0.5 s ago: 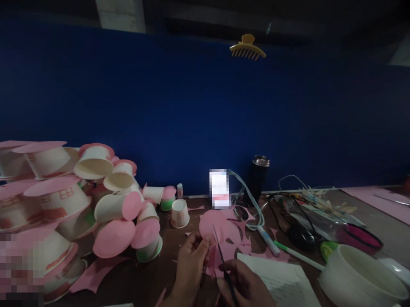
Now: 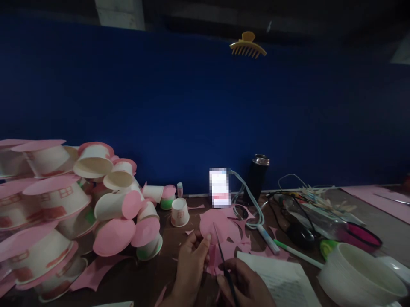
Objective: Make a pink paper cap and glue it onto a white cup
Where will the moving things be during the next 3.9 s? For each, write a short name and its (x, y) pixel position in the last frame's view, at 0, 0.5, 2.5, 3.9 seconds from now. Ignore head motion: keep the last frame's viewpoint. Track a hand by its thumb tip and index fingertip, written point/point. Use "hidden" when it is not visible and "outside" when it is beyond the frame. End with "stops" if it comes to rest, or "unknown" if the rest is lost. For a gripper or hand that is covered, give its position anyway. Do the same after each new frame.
pink paper circle: (211, 225) (211, 225) (209, 225) (228, 238)
left hand: (212, 232)/(209, 242) (212, 233)/(209, 241) (208, 231)/(206, 241) (221, 245)/(220, 250)

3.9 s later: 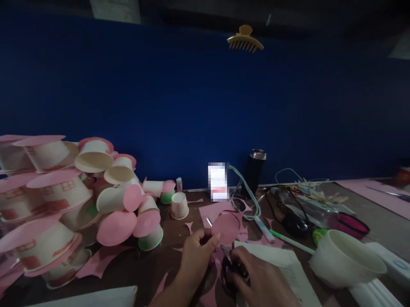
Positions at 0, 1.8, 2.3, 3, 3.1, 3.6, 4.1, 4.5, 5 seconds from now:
pink paper circle: (225, 228) (224, 238) (203, 251) (211, 263) (213, 263) (214, 272) (214, 286) (213, 284) (209, 277)
black-handled scissors: (226, 254) (210, 244) stops
white and blue glue pen: (264, 229) (253, 226) (246, 236) (236, 261) (235, 257) (235, 254) (229, 264) (230, 263) (236, 265)
left hand: (219, 234)/(218, 238) (216, 242)/(215, 249) (200, 257)/(194, 267) (208, 271)/(203, 280) (209, 273)/(204, 276) (198, 273)/(191, 248) (201, 305)/(214, 285) outside/(216, 290) (206, 274)/(205, 290)
right hand: (237, 270)/(231, 264) (260, 234)/(253, 220) (250, 245)/(244, 233) (222, 261)/(228, 271) (225, 259)/(232, 271) (226, 260)/(231, 264) (221, 267)/(223, 273) (221, 268)/(223, 273) (231, 265)/(229, 259)

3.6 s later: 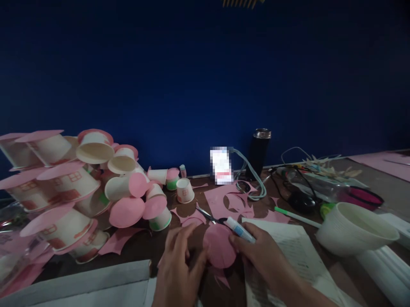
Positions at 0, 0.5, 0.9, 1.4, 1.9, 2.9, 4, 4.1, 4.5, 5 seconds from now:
pink paper circle: (220, 246) (221, 258) (220, 256) (216, 250) (212, 249) (212, 252) (212, 255) stops
white and blue glue pen: (240, 230) (235, 239) (235, 238) (241, 239) (236, 246) (232, 255) (226, 263) (227, 259) (228, 261) (237, 258)
left hand: (205, 247)/(197, 227) (210, 274)/(222, 257) (227, 290)/(223, 261) (213, 248)/(213, 261) (207, 249)/(210, 258) stops
right hand: (231, 235)/(236, 239) (227, 242)/(229, 247) (227, 242)/(229, 247) (235, 239)/(234, 235) (231, 251)/(228, 243) (226, 258)/(221, 255) (223, 266)/(219, 269) (225, 262)/(222, 265) (224, 265)/(223, 268) (229, 258)/(232, 269)

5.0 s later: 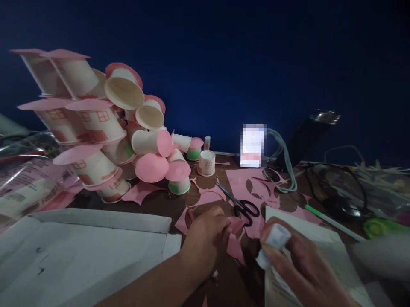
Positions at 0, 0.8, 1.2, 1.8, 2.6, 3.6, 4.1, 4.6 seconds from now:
white and blue glue pen: (272, 246) (254, 232) (244, 231) (244, 228) (256, 235) (251, 244) (258, 251) (249, 238)
right hand: (264, 244)/(266, 255) (250, 237)/(247, 237) (241, 233)/(233, 229) (241, 234)/(239, 233) (249, 238)/(248, 235) (248, 246)/(239, 239) (253, 252)/(244, 250) (242, 241)/(249, 245)

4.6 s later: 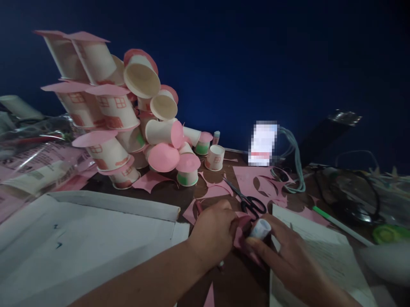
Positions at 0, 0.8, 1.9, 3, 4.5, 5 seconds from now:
pink paper circle: (242, 229) (240, 225) (242, 228) (242, 230) (243, 220) (244, 219)
white and blue glue pen: (258, 232) (249, 223) (263, 231) (262, 231) (331, 201) (314, 205)
right hand: (251, 235)/(257, 240) (239, 228)/(256, 238) (258, 231)/(257, 231) (258, 233)/(253, 231) (328, 196)/(319, 194) (316, 196)/(312, 195)

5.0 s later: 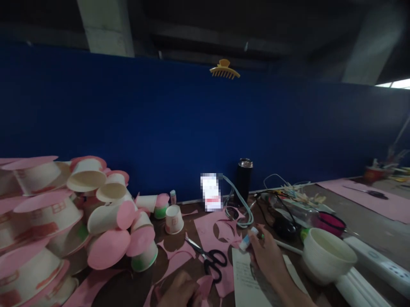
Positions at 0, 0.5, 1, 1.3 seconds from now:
pink paper circle: (203, 286) (202, 284) (208, 278) (213, 271)
right hand: (250, 229)/(251, 227) (250, 229)/(257, 219) (208, 278)/(213, 294) (215, 270)/(213, 276)

